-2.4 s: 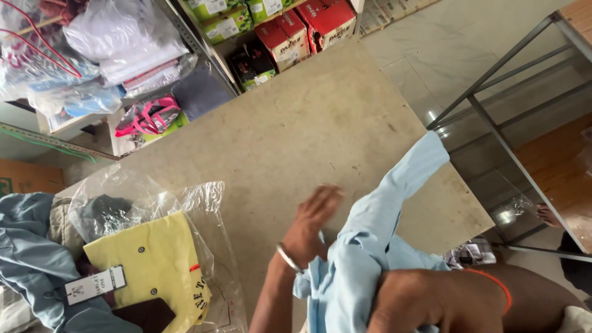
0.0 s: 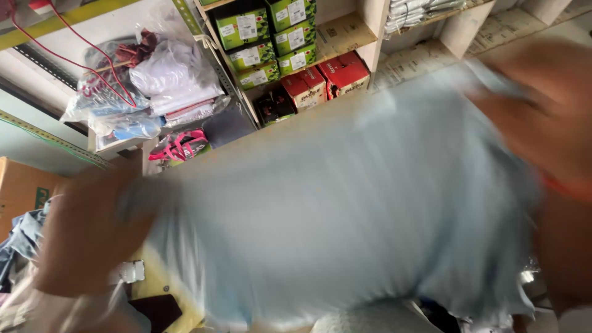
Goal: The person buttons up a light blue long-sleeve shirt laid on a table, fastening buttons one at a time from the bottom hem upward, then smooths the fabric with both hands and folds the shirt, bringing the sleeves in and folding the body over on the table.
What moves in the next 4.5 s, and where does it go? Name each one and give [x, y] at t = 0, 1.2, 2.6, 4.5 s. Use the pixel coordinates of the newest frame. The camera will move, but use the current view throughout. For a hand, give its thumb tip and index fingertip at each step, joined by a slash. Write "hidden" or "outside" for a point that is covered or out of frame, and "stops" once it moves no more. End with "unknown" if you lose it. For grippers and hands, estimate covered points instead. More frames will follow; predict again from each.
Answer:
light blue long-sleeve shirt: hidden [329, 197] [325, 192] [315, 191]

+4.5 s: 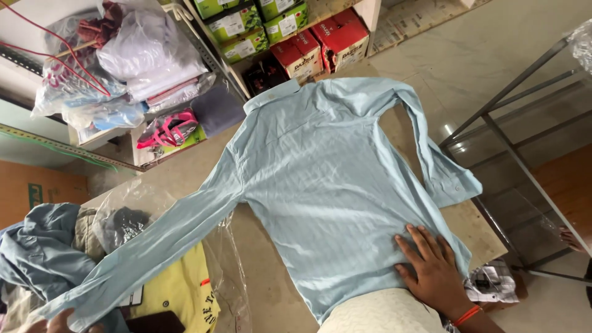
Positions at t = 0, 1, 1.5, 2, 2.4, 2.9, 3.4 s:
light blue long-sleeve shirt: [328, 190] [339, 183] [342, 183] [343, 191] [336, 185] stops
right hand: [398, 266]/[398, 237] [394, 243]/[405, 213] [402, 221]/[410, 190] [420, 213]/[420, 182] stops

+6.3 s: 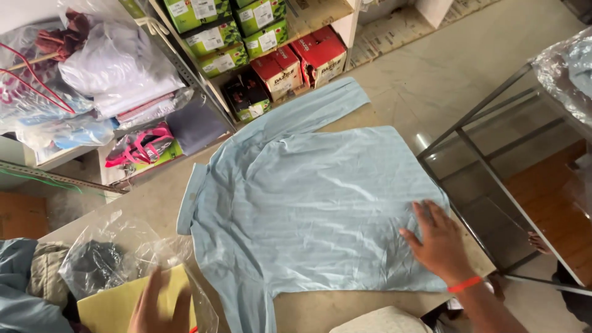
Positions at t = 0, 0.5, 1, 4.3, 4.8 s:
right hand: [402, 230]/[415, 205] [396, 228]/[410, 199] [409, 142]/[423, 118] [467, 238]/[459, 229] [474, 237]/[471, 233]

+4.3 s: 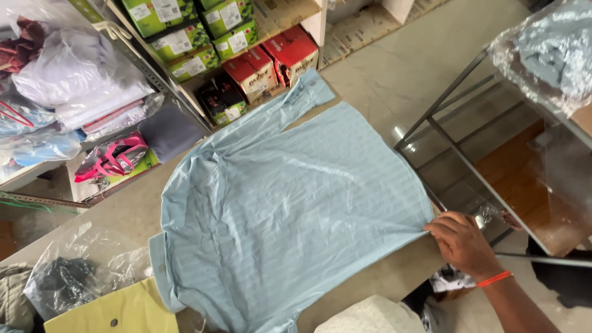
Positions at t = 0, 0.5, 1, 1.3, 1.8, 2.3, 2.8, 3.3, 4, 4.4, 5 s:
light blue long-sleeve shirt: [291, 211] [294, 214] [289, 207] [286, 202] [282, 191] [275, 189] [274, 180] [280, 184] [275, 185] [284, 200] [300, 193]
right hand: [435, 235]/[427, 227] [440, 233]/[438, 229] [435, 212]/[432, 209] [418, 191]/[415, 189] [396, 166]/[395, 164] [381, 169]/[381, 158] [328, 210]/[319, 192] [354, 195]/[361, 164] [401, 205]/[397, 202] [411, 233]/[406, 228] [344, 223]/[344, 194]

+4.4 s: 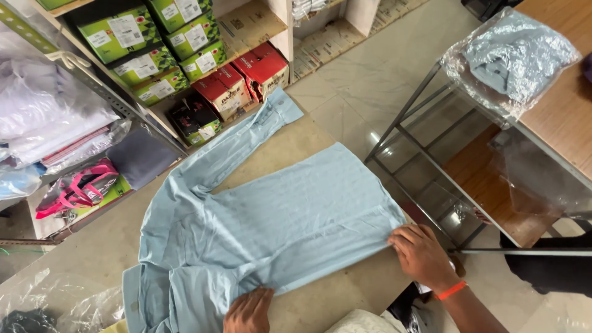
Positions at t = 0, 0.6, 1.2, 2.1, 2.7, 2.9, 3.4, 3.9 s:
light blue long-sleeve shirt: [268, 227] [283, 219] [278, 226] [273, 236] [273, 237] [279, 237] [281, 230] [272, 232]
left hand: [259, 299]/[267, 287] [313, 244]/[302, 217] [305, 266]/[291, 241] outside outside outside/[212, 325] outside/[219, 316] [247, 285]/[228, 263]
right hand: [397, 246]/[391, 241] [330, 245]/[327, 215] [329, 246]/[325, 217] [327, 252]/[321, 222] [323, 268]/[322, 230] outside/[293, 289] [342, 317]/[332, 314] outside

